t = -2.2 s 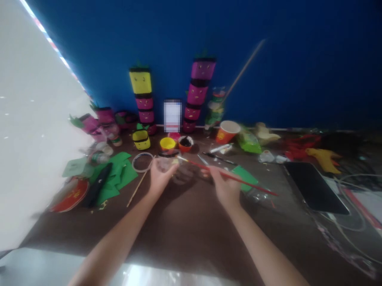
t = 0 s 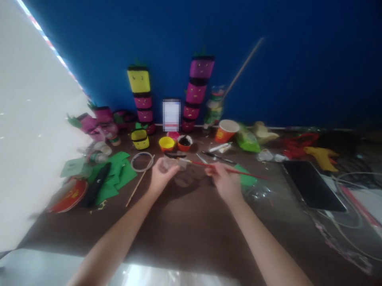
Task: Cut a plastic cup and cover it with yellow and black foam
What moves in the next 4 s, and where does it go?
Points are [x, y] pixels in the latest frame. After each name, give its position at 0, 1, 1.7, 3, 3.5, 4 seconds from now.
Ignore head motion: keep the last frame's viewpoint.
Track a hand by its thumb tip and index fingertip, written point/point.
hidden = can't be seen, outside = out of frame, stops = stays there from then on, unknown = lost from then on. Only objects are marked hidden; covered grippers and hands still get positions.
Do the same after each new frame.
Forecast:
long red paintbrush: [220, 168] [221, 165] [224, 167] [224, 165] [230, 167] [238, 166]
right hand: [216, 163]/[214, 165] [222, 160]/[220, 163] [219, 164]/[219, 163] [225, 159]/[223, 165] [229, 160]/[227, 165] [230, 160]/[229, 165]

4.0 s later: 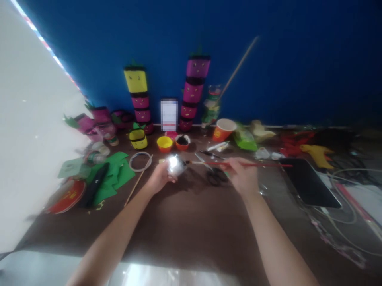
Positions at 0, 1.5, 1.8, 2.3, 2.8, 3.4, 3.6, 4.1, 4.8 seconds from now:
clear plastic cup with black rim: [175, 165] [168, 159] [170, 159] stops
long red paintbrush: [235, 164] [218, 145] [223, 152] [222, 164] [221, 164] [222, 165] [220, 165] [231, 160] [222, 164]
left hand: [170, 160]/[173, 165] [166, 160]/[172, 156] [169, 161]/[170, 158] [174, 164]/[169, 161] stops
right hand: [227, 159]/[226, 163] [199, 139]/[198, 143] [215, 145]/[216, 148] [216, 160]/[216, 162] [214, 160]/[214, 162] [214, 161]/[214, 162] [211, 161]/[212, 162] [224, 155]/[225, 158] [214, 157]/[212, 162]

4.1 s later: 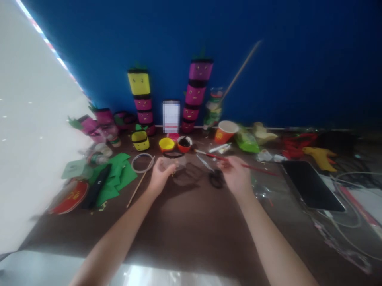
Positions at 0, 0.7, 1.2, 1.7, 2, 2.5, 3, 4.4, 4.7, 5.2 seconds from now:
long red paintbrush: [233, 162] [225, 166] [226, 162] [225, 162] [224, 164] [224, 163] [224, 164] [231, 175] [230, 175] [229, 169]
left hand: [174, 165]/[169, 162] [176, 167]/[170, 163] [173, 163]/[169, 160] [165, 159]/[172, 162] [168, 161]/[175, 161] [166, 159]/[173, 162] [165, 159]/[174, 162] [175, 166]/[167, 161] stops
right hand: [227, 158]/[227, 160] [216, 159]/[214, 164] [226, 156]/[223, 160] [226, 159]/[222, 160] [222, 161]/[220, 162] [223, 160]/[222, 161] [223, 160]/[222, 162] [214, 165]/[212, 170] [214, 165]/[211, 170] [220, 161]/[218, 168]

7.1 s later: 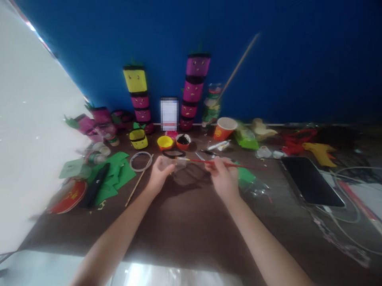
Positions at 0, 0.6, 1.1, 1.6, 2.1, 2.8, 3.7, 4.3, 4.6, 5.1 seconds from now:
clear plastic cup with black rim: [172, 160] [167, 159] [163, 158] [167, 162] [170, 164] [162, 160] [169, 156] [169, 161] stops
long red paintbrush: [220, 164] [222, 161] [223, 158] [218, 163] [217, 165] [218, 159] [222, 159] [228, 165] [227, 181] [229, 195]
right hand: [216, 156]/[215, 162] [221, 153]/[221, 160] [228, 151]/[228, 157] [220, 158]/[217, 161] [216, 159]/[215, 163] [219, 154]/[219, 158] [224, 153]/[223, 156] [219, 158]/[218, 157] [215, 172]/[208, 169] [211, 180]/[203, 181]

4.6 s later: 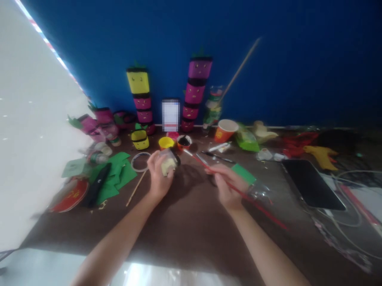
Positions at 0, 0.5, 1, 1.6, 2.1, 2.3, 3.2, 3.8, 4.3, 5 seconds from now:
long red paintbrush: [228, 183] [230, 196] [238, 200] [237, 198] [231, 195] [228, 194] [226, 192] [236, 176] [229, 164] [233, 164]
right hand: [216, 173]/[209, 171] [212, 182]/[204, 182] [215, 183]/[207, 184] [215, 182]/[208, 183] [214, 181]/[206, 179] [212, 180]/[203, 179] [211, 179]/[203, 180] [224, 165]/[218, 166] [222, 161]/[222, 163] [223, 161]/[223, 162]

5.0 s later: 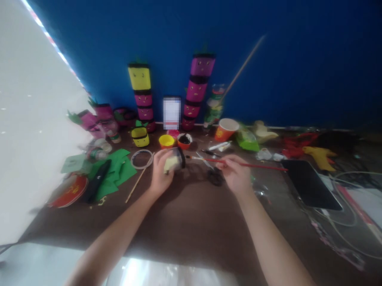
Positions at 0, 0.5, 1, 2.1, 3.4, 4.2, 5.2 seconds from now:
clear plastic cup with black rim: [175, 160] [176, 161] [178, 162] [176, 161] [160, 157] [169, 155] [179, 167]
long red paintbrush: [233, 163] [233, 164] [241, 164] [244, 163] [226, 175] [234, 175] [248, 170]
left hand: [173, 166]/[172, 152] [173, 167]/[173, 153] [171, 166]/[176, 156] [174, 168]/[173, 153] [153, 152]/[165, 162] [155, 151]/[172, 158] [168, 156]/[180, 169]
right hand: [224, 160]/[224, 161] [225, 159]/[225, 161] [227, 159]/[227, 161] [233, 155]/[230, 156] [209, 162]/[208, 168] [216, 162]/[217, 161] [220, 162]/[218, 162]

